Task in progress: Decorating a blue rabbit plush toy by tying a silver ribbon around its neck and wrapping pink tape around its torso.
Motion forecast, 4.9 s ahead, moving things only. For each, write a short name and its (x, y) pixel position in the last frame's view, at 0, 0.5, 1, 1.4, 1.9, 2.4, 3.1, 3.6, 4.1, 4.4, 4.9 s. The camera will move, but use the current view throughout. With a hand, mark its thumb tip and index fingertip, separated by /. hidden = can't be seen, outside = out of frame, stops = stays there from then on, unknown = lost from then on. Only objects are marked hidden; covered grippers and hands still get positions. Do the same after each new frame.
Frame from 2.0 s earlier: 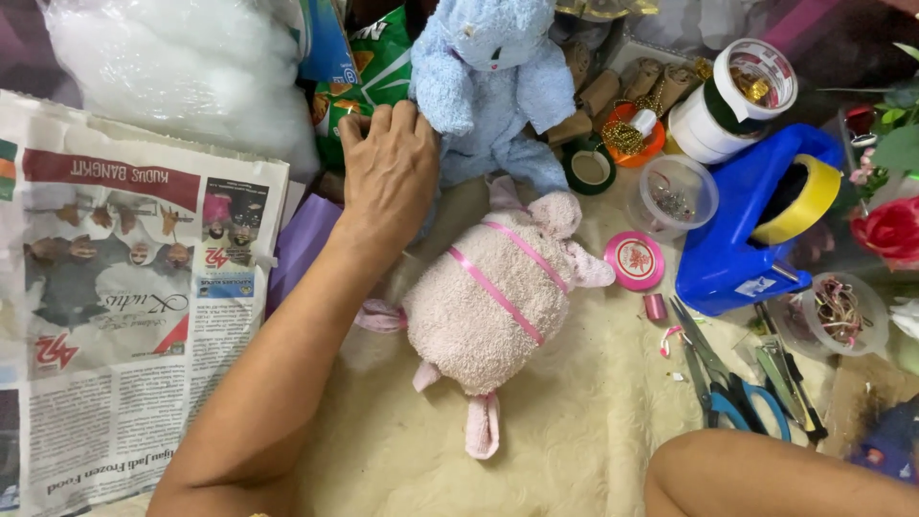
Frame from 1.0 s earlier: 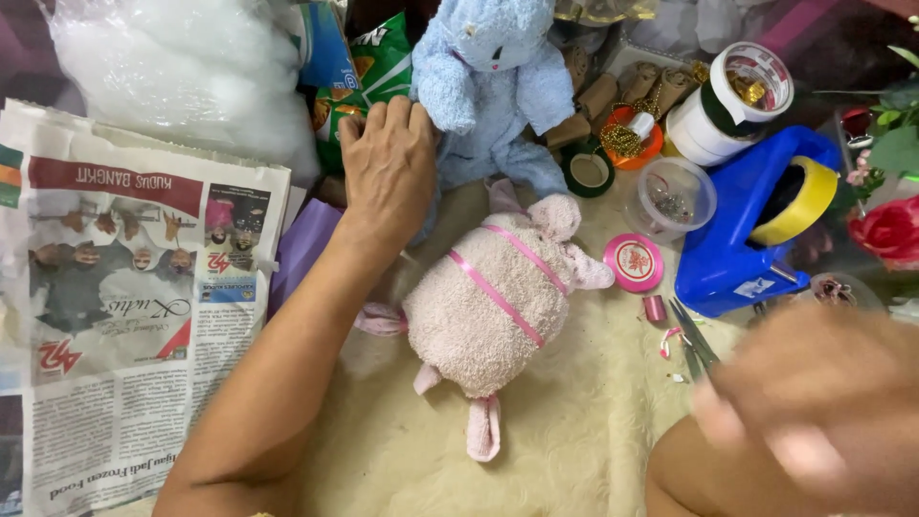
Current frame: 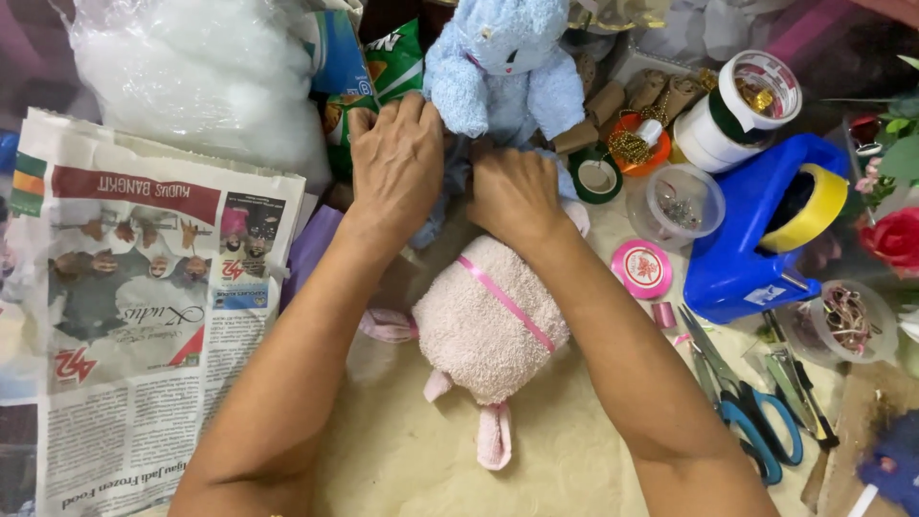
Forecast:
left hand: (429, 127)/(429, 121) (440, 136)/(437, 139) (432, 138)/(432, 135) (431, 143)/(433, 146) (438, 139)/(437, 138) (444, 139)/(442, 141) (455, 144)/(446, 148) (450, 151)/(447, 150) (458, 152)/(443, 144) (456, 124)/(431, 71) (429, 92)/(435, 61)
right hand: (487, 189)/(492, 174) (489, 171)/(490, 160) (487, 169)/(484, 158) (484, 168)/(482, 159) (485, 165)/(482, 155) (484, 167)/(483, 161) (500, 180)/(491, 174) (511, 166)/(502, 171) (538, 156)/(553, 178) (560, 123)/(592, 63) (564, 104)/(564, 91)

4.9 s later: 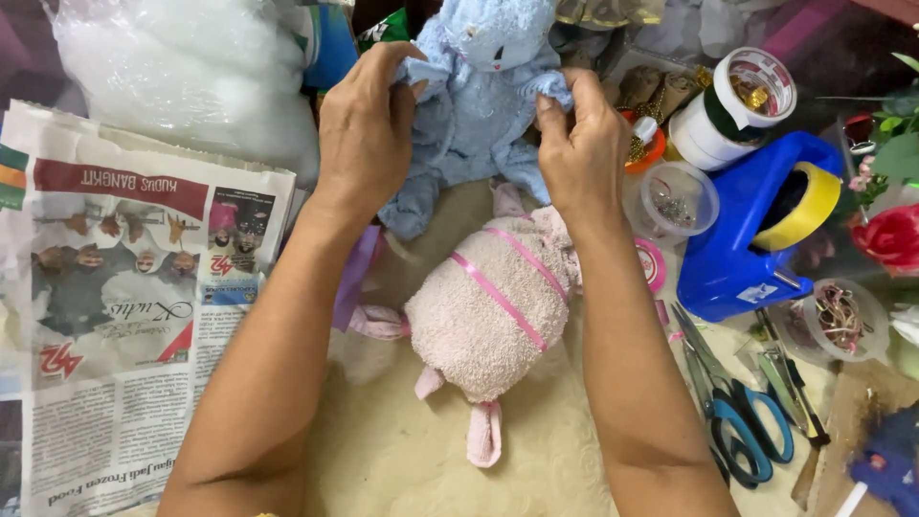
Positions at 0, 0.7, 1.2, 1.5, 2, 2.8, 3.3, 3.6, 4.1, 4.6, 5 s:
blue rabbit plush toy: (484, 102) (486, 99) (488, 115) (493, 97) (497, 108) (499, 109) (496, 103) (502, 110) stops
left hand: (413, 86)/(418, 55) (434, 118)/(432, 45) (458, 18)/outside outside outside outside outside outside outside outside outside
right hand: (548, 99)/(548, 85) (596, 130)/(614, 42) (559, 322)/(544, 269) (586, 264)/(573, 207) outside outside outside outside (550, 11)/outside (560, 16)/(545, 10) (556, 21)/(533, 4)

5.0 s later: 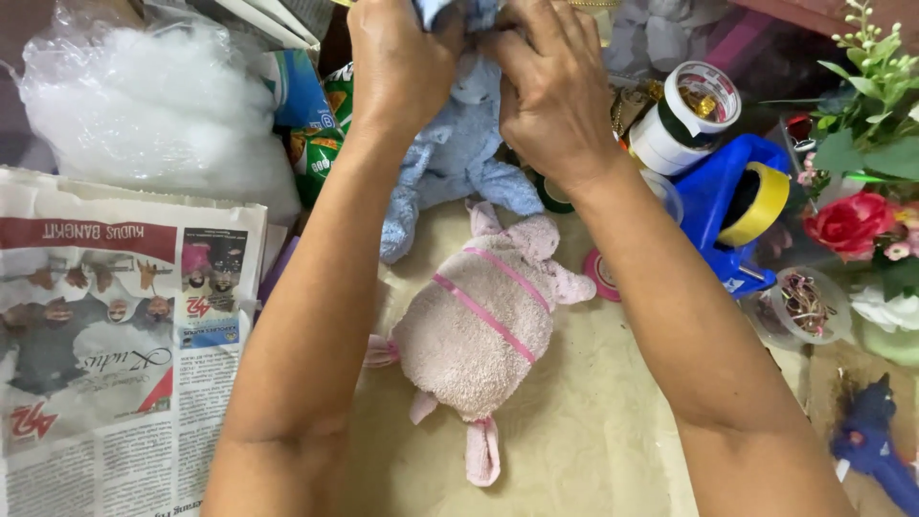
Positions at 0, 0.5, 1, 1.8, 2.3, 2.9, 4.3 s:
left hand: (456, 8)/outside (445, 20)/outside (459, 92)/(422, 20) (411, 128)/(414, 46) (395, 130)/(391, 62) (375, 84)/(371, 81) (418, 104)/(391, 107)
right hand: (504, 57)/(481, 44) (540, 44)/outside (521, 72)/(501, 30) (528, 134)/(525, 70) (517, 129)/(520, 67) (513, 132)/(517, 69) (480, 119)/(472, 57)

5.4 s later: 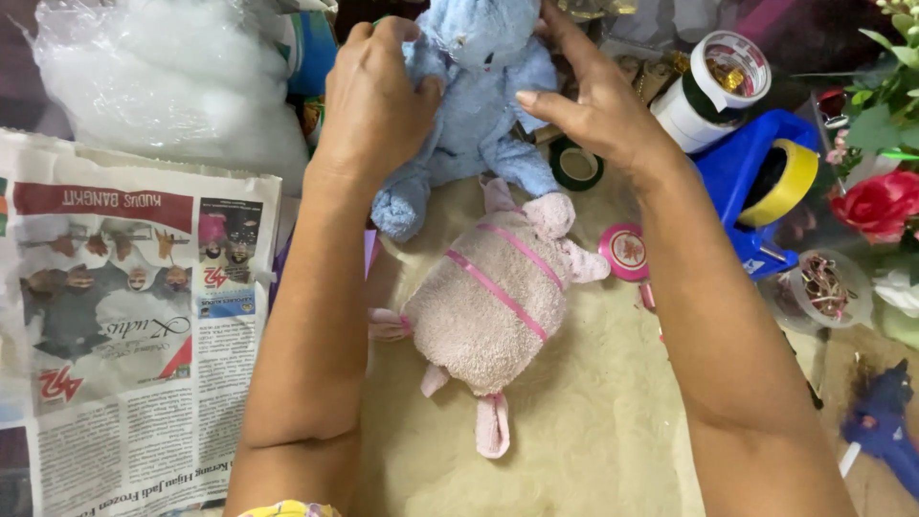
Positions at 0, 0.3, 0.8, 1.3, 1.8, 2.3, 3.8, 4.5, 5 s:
blue rabbit plush toy: (472, 108) (467, 146) stops
pink towel turtle plush with ribbon stripes: (487, 304) (487, 304) (504, 331) (496, 346) (498, 333) (493, 328) (485, 337) (485, 342) (486, 331)
left hand: (429, 83)/(409, 35) (447, 94)/(428, 30) (501, 334)/(470, 260) (489, 364)/(451, 283) (491, 349)/(456, 274) (484, 349)/(445, 266) (504, 329)/(516, 243) (507, 311)/(493, 239) (416, 378)/(416, 304)
right hand: (529, 105)/(538, 9) (594, 214)/(586, 146) (595, 375)/(586, 352) (564, 380)/(557, 367) (554, 365)/(553, 360) (558, 354)/(560, 350) (695, 191)/(688, 167) (618, 334)/(611, 314) (574, 343)/(560, 307)

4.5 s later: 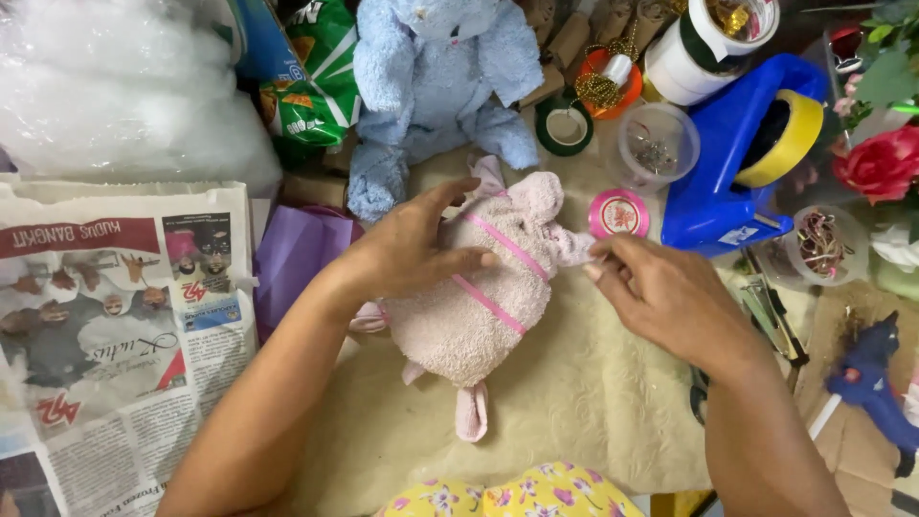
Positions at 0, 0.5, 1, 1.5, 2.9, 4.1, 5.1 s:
left hand: (485, 262)/(470, 185) (397, 334)/(392, 260) (455, 398)/(470, 289) (477, 403)/(488, 337) (465, 282)/(436, 218) (454, 359)/(488, 294) (470, 340)/(487, 299)
right hand: (601, 277)/(595, 257) (558, 288)/(545, 251) (547, 288)/(540, 251) (576, 252)/(591, 205) (531, 317)/(528, 312) (528, 317)/(526, 310) (535, 335)/(542, 338)

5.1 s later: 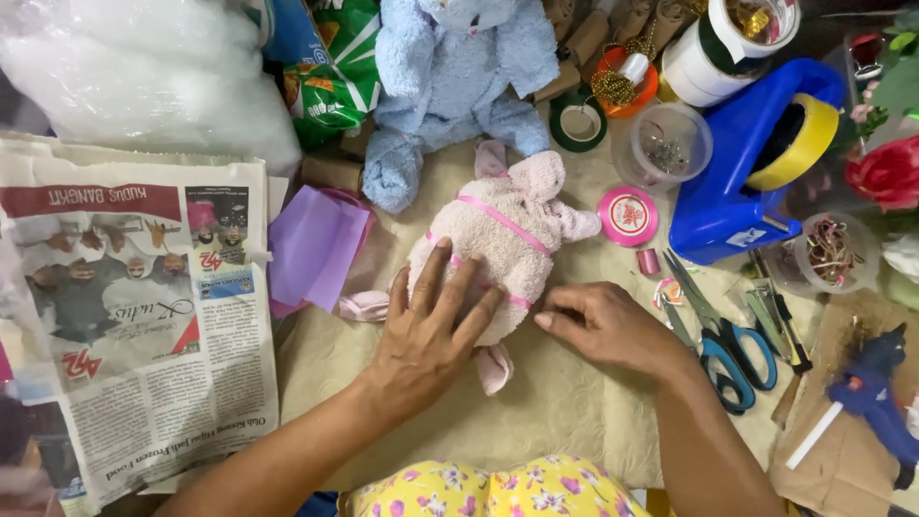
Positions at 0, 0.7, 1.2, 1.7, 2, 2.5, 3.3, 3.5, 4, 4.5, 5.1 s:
pink towel turtle plush with ribbon stripes: (482, 264) (483, 263) (480, 261) (478, 266) (479, 266) (488, 265) (482, 261) (485, 262) (503, 228) (516, 240) (509, 231)
left hand: (479, 326)/(499, 285) (430, 351)/(449, 276) (449, 361)/(439, 259) (451, 313)/(411, 252) (454, 308)/(415, 249) (424, 284)/(392, 233) (454, 306)/(402, 245) (456, 307)/(413, 252) (457, 231)/(436, 185) (470, 253)/(466, 193) (452, 229)/(454, 177)
right hand: (544, 326)/(551, 330) (523, 373)/(515, 351) (527, 376)/(513, 343) (487, 194)/(474, 181) (449, 182)/(449, 174) (575, 204)/(561, 182) (567, 211)/(578, 171) (557, 214)/(566, 153) (589, 231)/(613, 177) (612, 231)/(618, 192) (611, 238)/(619, 201)

